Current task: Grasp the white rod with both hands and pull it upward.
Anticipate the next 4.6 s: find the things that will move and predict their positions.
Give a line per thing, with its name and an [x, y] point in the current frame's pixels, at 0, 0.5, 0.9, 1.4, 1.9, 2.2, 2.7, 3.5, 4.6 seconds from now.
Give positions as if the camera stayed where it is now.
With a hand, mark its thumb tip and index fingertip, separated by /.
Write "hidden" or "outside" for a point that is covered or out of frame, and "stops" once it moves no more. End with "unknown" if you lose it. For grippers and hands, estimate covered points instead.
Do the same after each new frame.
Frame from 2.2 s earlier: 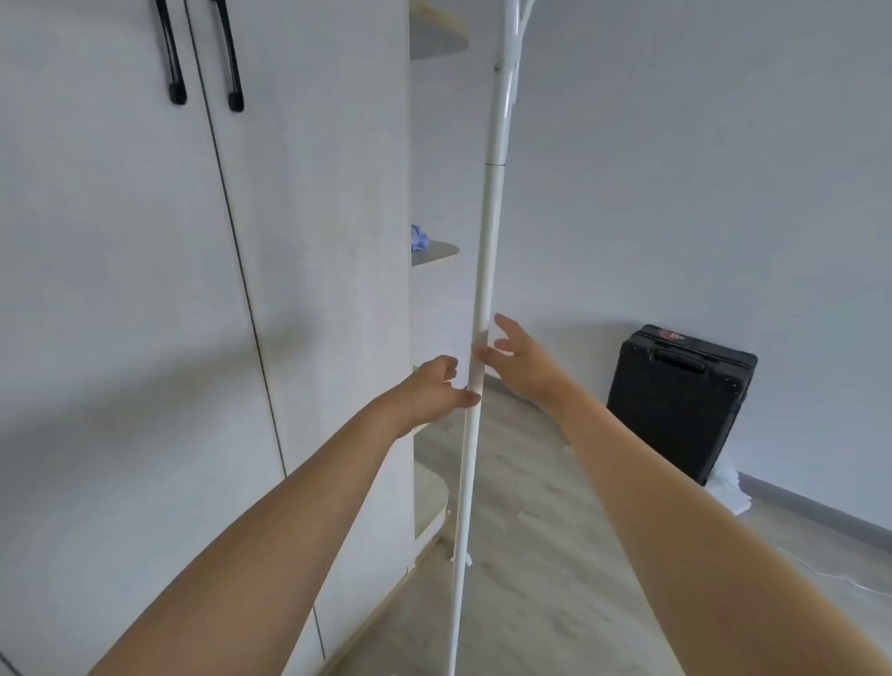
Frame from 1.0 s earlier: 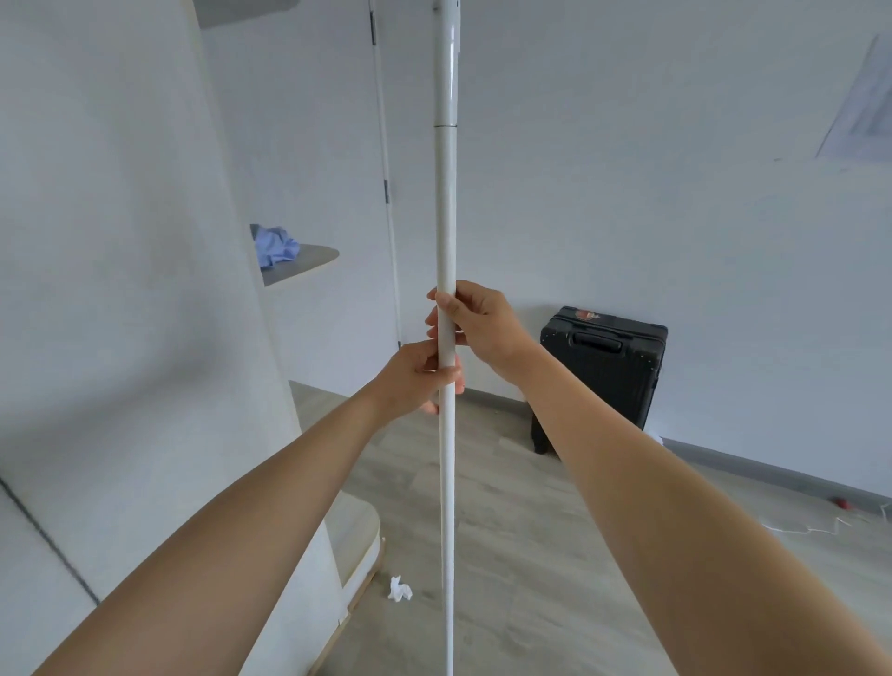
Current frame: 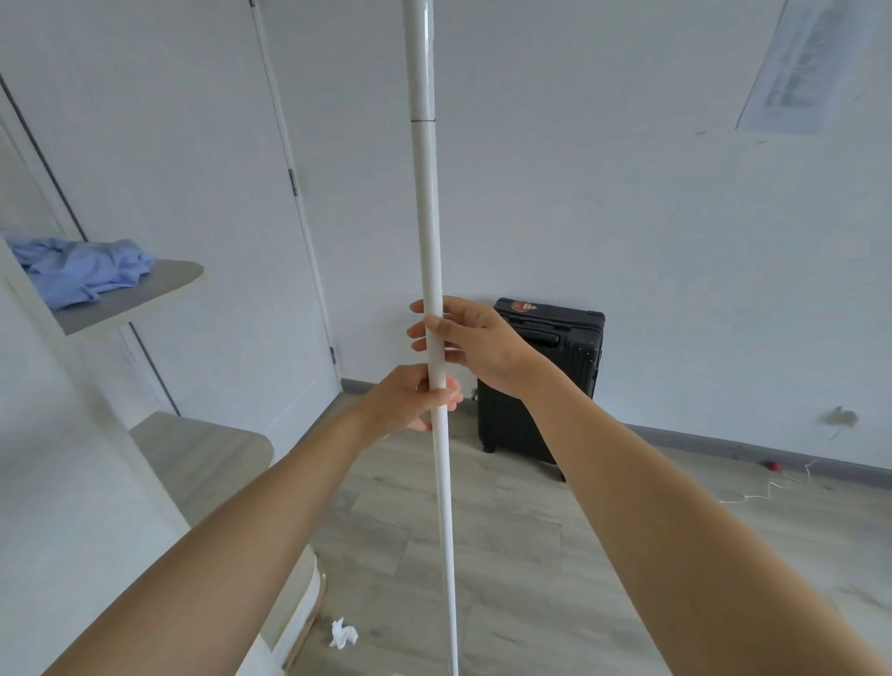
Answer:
white metal clothes rack: [436, 355] [450, 337] [497, 287] [555, 255] [554, 262] [577, 254] [642, 234] [692, 232] [858, 224]
left hand: [459, 393]/[461, 393] [466, 370]/[463, 374] [509, 312]/[509, 313] [562, 280]/[563, 279] [564, 271]/[564, 269] [583, 262]/[586, 260] [647, 244]/[652, 248] [700, 237]/[699, 246] [866, 231]/[866, 240]
right hand: [427, 320]/[409, 314] [437, 293]/[431, 293] [492, 248]/[485, 249] [553, 228]/[548, 229] [555, 232]/[548, 232] [578, 224]/[572, 223] [644, 214]/[637, 213] [695, 204]/[685, 204] [868, 196]/[855, 197]

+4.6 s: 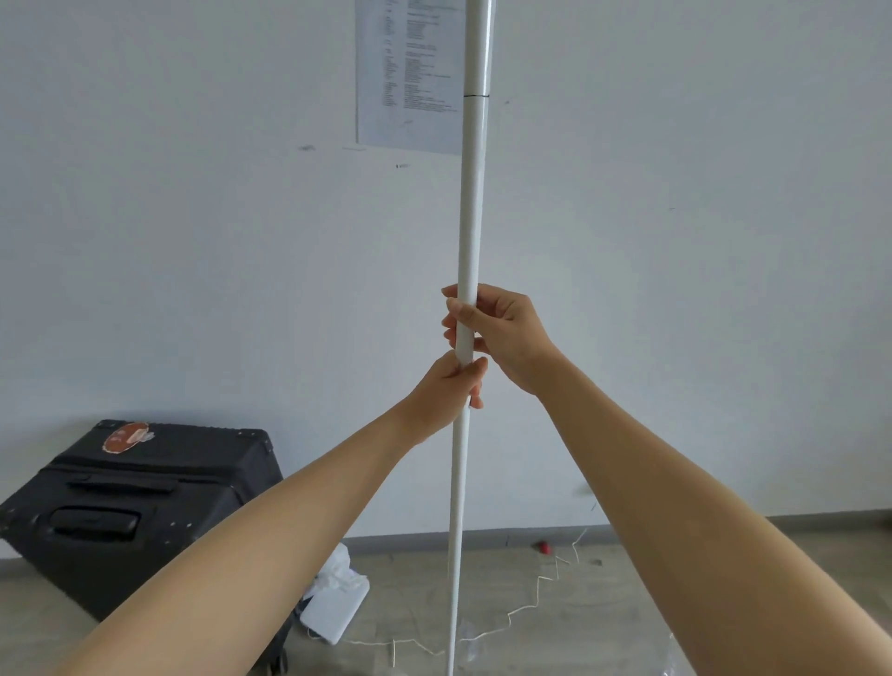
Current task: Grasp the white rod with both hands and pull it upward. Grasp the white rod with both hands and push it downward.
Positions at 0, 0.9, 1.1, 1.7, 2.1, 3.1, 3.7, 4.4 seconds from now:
white metal clothes rack: [464, 346] [505, 377] [535, 382] [669, 370] [728, 380] [847, 431] stops
left hand: [482, 356]/[477, 381] [516, 380]/[524, 363] [538, 378]/[562, 375] [663, 375]/[695, 390] [717, 386]/[755, 400] [863, 415]/[813, 408] outside unknown
right hand: [450, 303]/[440, 298] [502, 313]/[488, 346] [528, 310]/[539, 349] [679, 304]/[699, 341] [752, 312]/[777, 347] outside/[861, 327] outside unknown

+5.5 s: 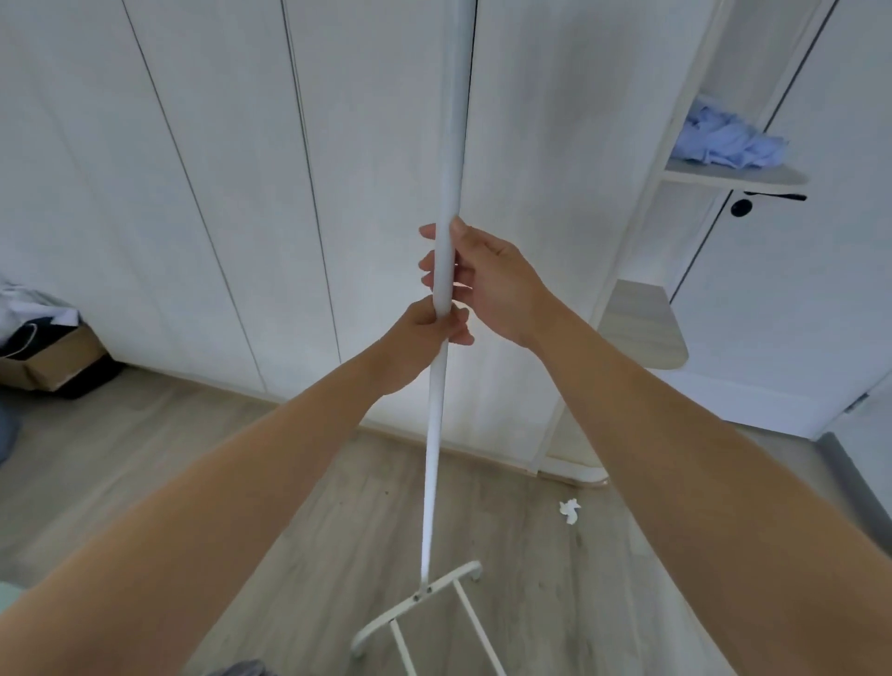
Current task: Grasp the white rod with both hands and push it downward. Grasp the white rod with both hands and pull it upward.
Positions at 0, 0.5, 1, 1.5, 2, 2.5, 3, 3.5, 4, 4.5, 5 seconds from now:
white metal clothes rack: [442, 300] [733, 336] outside outside outside outside outside outside outside stops
left hand: [463, 315]/[466, 325] [749, 344]/[763, 359] outside outside outside outside outside outside outside unknown
right hand: [450, 223]/[419, 236] [791, 248]/[741, 264] outside outside outside outside outside outside outside unknown

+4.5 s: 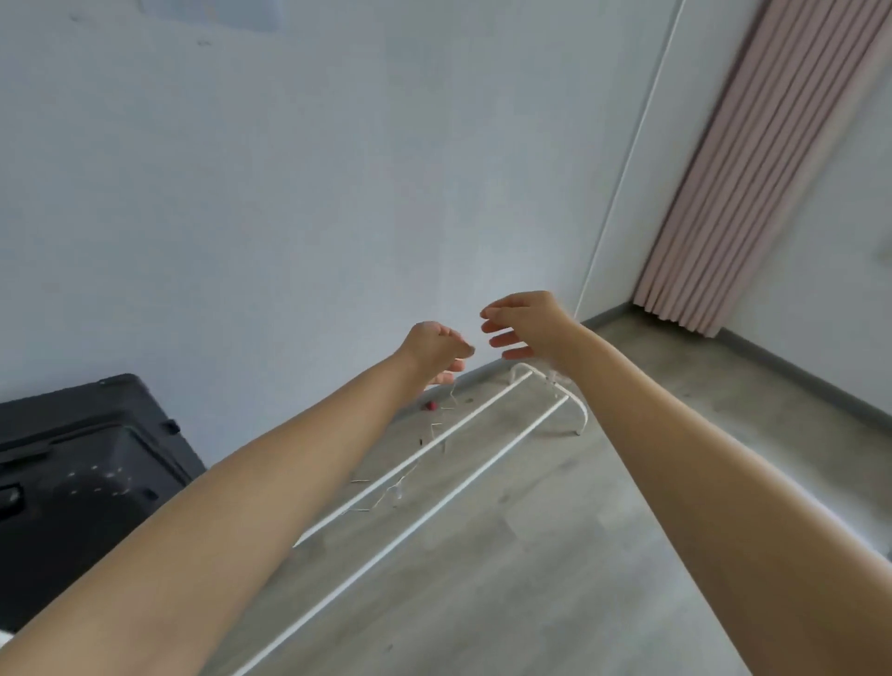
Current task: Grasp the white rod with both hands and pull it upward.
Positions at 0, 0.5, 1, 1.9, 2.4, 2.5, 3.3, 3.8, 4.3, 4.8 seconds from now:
white metal clothes rack: [446, 467] [446, 467] [446, 467] [653, 119] [697, 115] [705, 116] [707, 129] [760, 121] [787, 127] [783, 129]
left hand: [473, 347]/[468, 345] [610, 215]/[601, 214] [660, 164]/[640, 174] [640, 139]/[646, 137] [678, 136]/[687, 134] [684, 137]/[694, 134] [688, 150]/[696, 149] [740, 140]/[749, 140] [773, 143]/[779, 143] [771, 143]/[777, 144]
right hand: [484, 311]/[477, 317] [642, 188]/[637, 188] [680, 133]/[680, 125] [654, 92]/[648, 96] [696, 91]/[691, 95] [704, 92]/[698, 96] [712, 93]/[703, 112] [761, 88]/[750, 106] [792, 96]/[780, 108] [779, 106]/[785, 113]

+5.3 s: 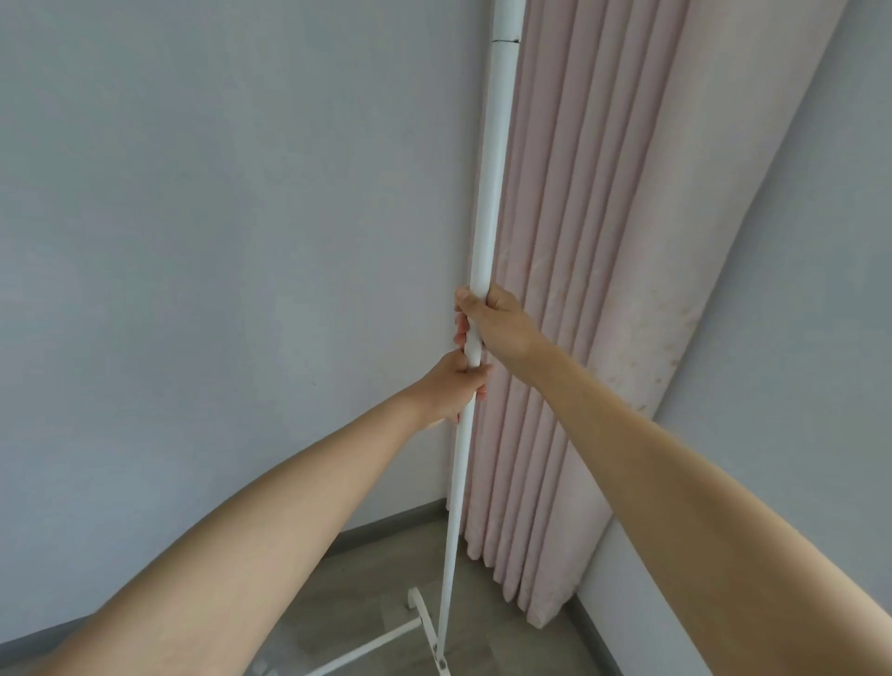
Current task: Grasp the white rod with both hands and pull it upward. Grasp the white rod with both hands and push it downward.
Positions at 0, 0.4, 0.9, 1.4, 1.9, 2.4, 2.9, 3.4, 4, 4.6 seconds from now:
white metal clothes rack: [474, 351] [577, 336] [514, 531] [514, 531] [514, 531] [514, 531] hidden outside outside outside
left hand: [489, 366]/[487, 380] [585, 354]/[587, 363] [452, 449]/[442, 432] outside unknown
right hand: [455, 287]/[458, 307] [568, 277]/[566, 295] [481, 404]/[498, 398] outside unknown

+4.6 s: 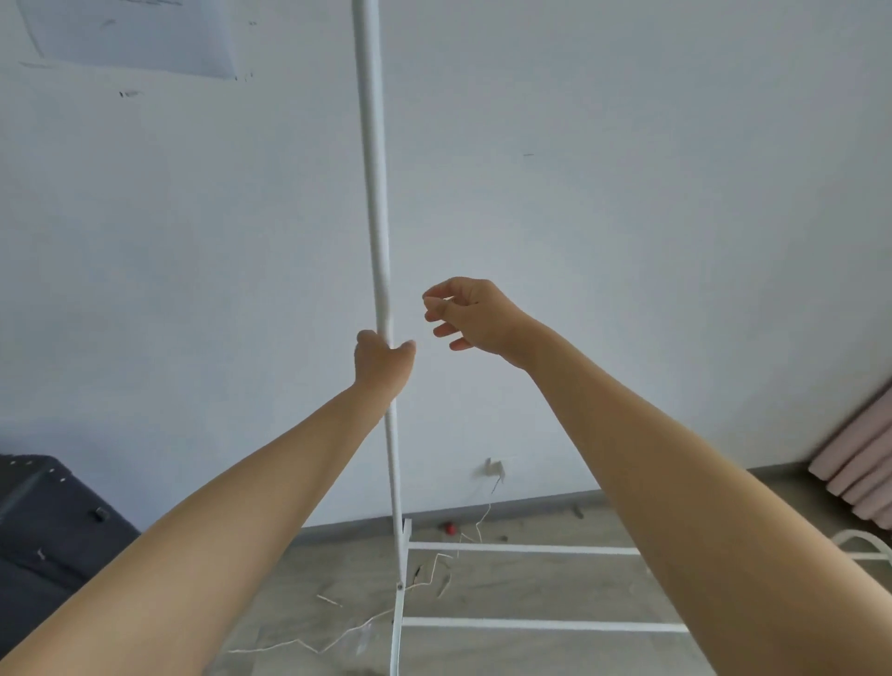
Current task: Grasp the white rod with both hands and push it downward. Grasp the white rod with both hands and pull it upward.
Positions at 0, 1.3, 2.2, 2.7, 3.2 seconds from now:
white metal clothes rack: [385, 321] [385, 321] outside outside outside
left hand: [408, 342]/[391, 343] outside outside outside outside
right hand: [427, 298]/[419, 302] outside outside outside outside

